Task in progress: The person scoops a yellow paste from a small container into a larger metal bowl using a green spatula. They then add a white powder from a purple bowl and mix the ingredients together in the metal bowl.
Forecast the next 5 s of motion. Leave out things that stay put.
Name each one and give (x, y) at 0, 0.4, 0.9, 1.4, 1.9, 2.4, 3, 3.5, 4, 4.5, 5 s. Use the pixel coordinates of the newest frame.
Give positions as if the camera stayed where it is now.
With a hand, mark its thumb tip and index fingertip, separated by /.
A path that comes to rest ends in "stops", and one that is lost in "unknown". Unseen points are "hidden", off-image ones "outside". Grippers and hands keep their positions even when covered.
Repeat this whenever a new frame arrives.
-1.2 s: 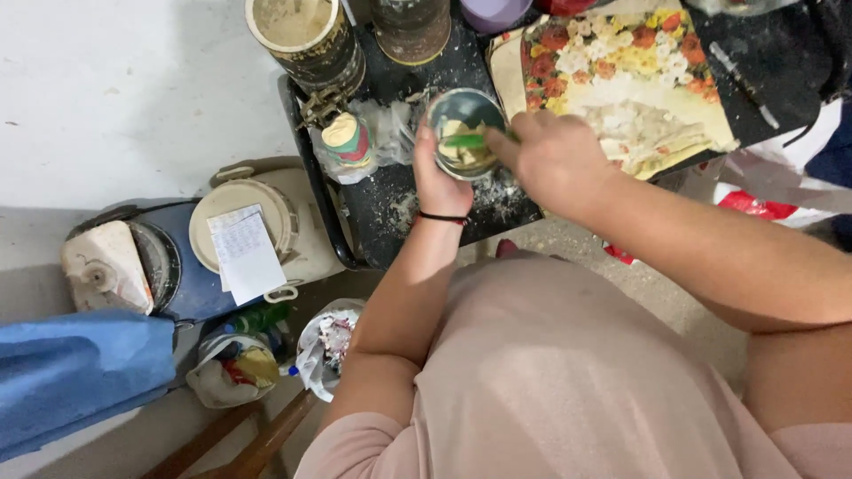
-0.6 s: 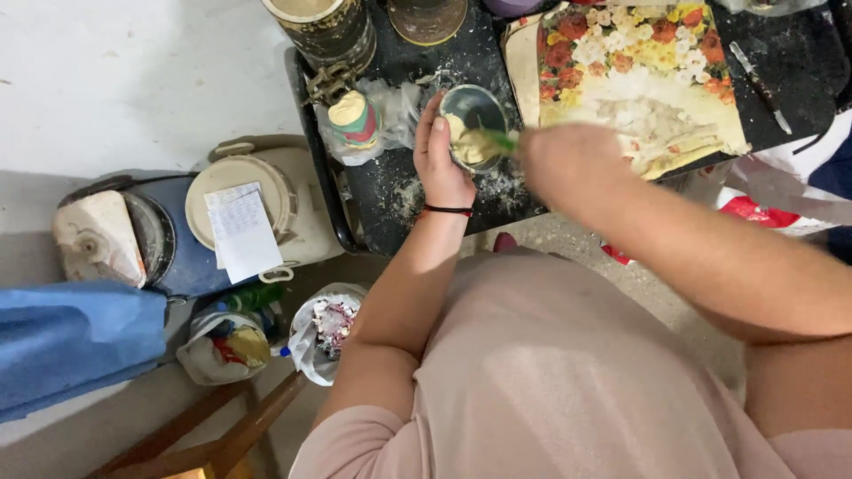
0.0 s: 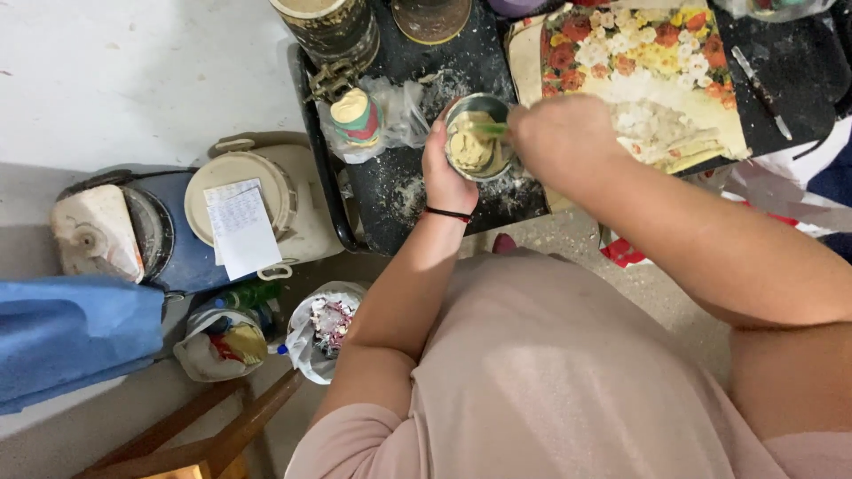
small metal bowl of yellow paste: (479, 136) (467, 134) (478, 135) (485, 139) (473, 133) (475, 135) (484, 139) (485, 141) (415, 153) (402, 226) (401, 228)
green plastic spatula: (501, 129) (491, 161) (506, 123) (501, 136) (493, 165) (505, 129) (511, 143) (512, 149) (521, 158) (500, 184) (459, 204)
left hand: (437, 124)/(458, 101) (427, 121)/(443, 105) (438, 121)/(458, 107) (449, 120)/(463, 105) (432, 118)/(449, 105) (434, 117)/(451, 102) (439, 120)/(468, 110) (445, 118)/(469, 114) (367, 141)/(396, 130) (360, 213)/(389, 204) (353, 209)/(387, 203)
right hand: (532, 130)/(541, 146) (525, 162)/(531, 175) (540, 131)/(547, 140) (528, 155)/(541, 162) (526, 159)/(529, 174) (538, 144)/(544, 145) (535, 147)/(516, 138) (541, 150)/(542, 160) (545, 177)/(544, 172) (519, 204)/(517, 183) (494, 208)/(483, 188)

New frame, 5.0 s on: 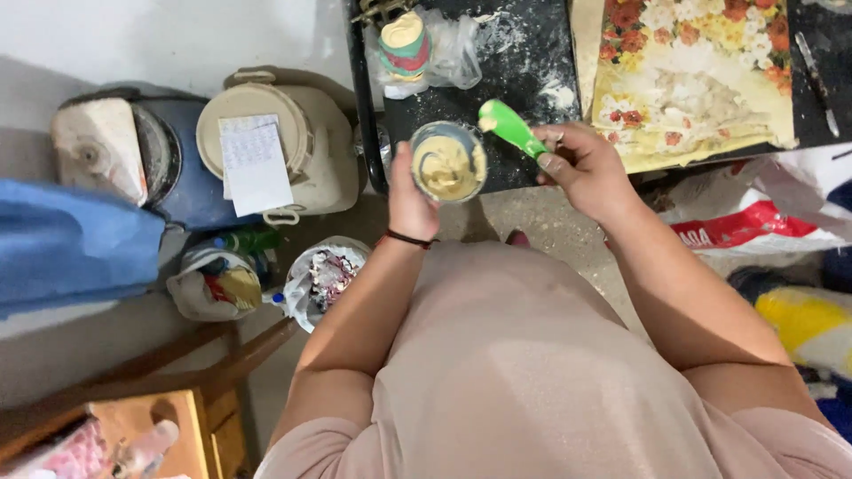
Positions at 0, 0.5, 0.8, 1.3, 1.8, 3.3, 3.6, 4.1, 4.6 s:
small metal bowl of yellow paste: (447, 162) (493, 154) (554, 86) (560, 65) stops
green plastic spatula: (522, 137) (589, 146) (616, 58) (578, 46) stops
small translucent white bottle: hidden hidden hidden hidden hidden hidden outside (326, 394) (431, 306)
left hand: (401, 135)/(433, 137) (456, 142)/(466, 136) (530, 94)/(513, 80) (553, 126)/(530, 112) (413, 335)/(420, 362) unknown
right hand: (545, 156)/(538, 132) (610, 156)/(601, 143) (622, 73)/(615, 71) (596, 57)/(592, 38) (440, 241)/(468, 236) (250, 410)/(240, 396) outside (371, 419)/(361, 407) (465, 371)/(494, 353)

